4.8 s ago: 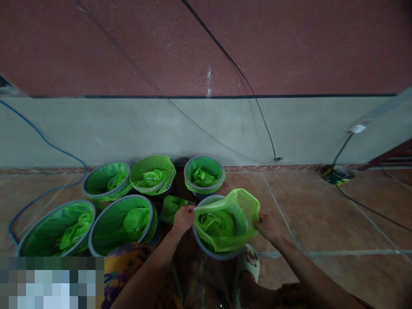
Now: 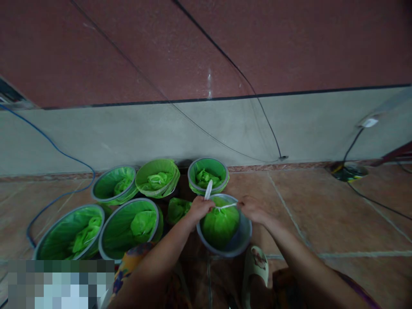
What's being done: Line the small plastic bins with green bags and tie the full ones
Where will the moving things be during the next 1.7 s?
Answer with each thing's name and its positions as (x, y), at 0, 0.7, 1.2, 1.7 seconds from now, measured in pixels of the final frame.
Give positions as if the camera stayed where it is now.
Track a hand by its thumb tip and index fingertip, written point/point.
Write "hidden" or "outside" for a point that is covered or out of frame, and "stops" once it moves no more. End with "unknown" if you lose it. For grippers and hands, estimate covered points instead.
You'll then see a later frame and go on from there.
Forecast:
left hand: (214, 205)/(212, 211) (228, 205)/(226, 210) (224, 210)/(221, 207) (224, 209)/(228, 208)
right hand: (238, 206)/(240, 212) (226, 192)/(223, 203) (222, 206)/(225, 208) (224, 205)/(218, 207)

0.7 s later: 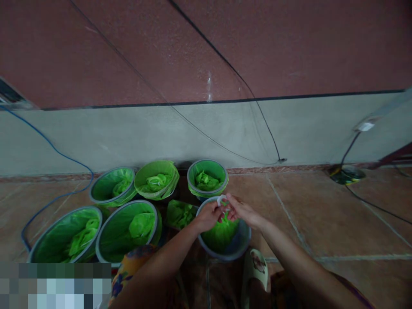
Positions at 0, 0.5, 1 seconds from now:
right hand: (225, 195)/(222, 205) (222, 209)/(224, 210) (223, 208)/(217, 209)

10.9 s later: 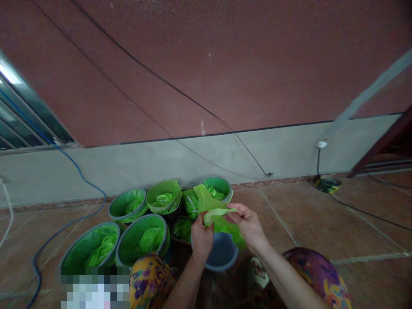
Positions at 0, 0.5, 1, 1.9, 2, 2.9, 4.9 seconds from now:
empty green bin liner: (218, 215) (227, 221) (226, 211) (243, 232) (243, 230) (255, 233) outside
left hand: (212, 223)/(212, 214) (190, 227)/(197, 216) (176, 221)/(175, 215) (201, 225)/(200, 221) (202, 224)/(200, 221) (208, 258)/(216, 240) (248, 239)/(265, 260)
right hand: (229, 211)/(229, 207) (263, 210)/(263, 210) (285, 223)/(288, 223) (280, 206)/(278, 201) (278, 209)/(276, 202) (269, 183)/(264, 177) unknown

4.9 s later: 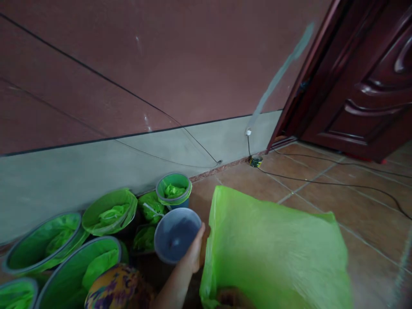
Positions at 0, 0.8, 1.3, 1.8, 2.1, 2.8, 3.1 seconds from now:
empty green bin liner: (274, 253) (247, 265) (231, 267) (246, 255) (241, 233) (244, 218) (259, 236)
left hand: (204, 223)/(219, 235) (214, 248)/(213, 242) (202, 253)/(200, 245) (190, 236)/(177, 219) (186, 230)/(184, 212) (174, 228)/(177, 225) (163, 228)/(165, 225)

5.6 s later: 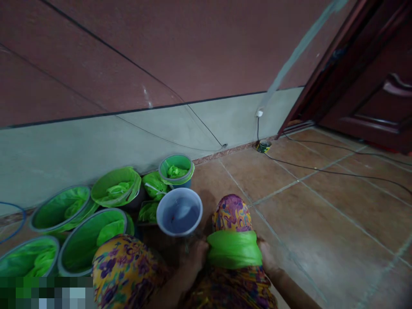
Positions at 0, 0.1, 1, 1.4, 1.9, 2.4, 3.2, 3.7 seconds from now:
empty green bin liner: (234, 249) (234, 248) (172, 211) (176, 212) (181, 217) (185, 219) (186, 217) (186, 213)
left hand: (206, 246)/(209, 251) (209, 246)/(212, 253) (171, 211)/(171, 210) (164, 212)/(166, 210) (169, 201)/(173, 199) (154, 209)/(158, 206) (163, 203)/(165, 205) (160, 204)/(163, 206)
right hand: (245, 246)/(245, 249) (246, 246)/(246, 248) (182, 214)/(180, 209) (198, 213)/(197, 213) (178, 211)/(177, 199) (198, 196)/(197, 198) (188, 197)/(186, 191) (188, 189)/(190, 193)

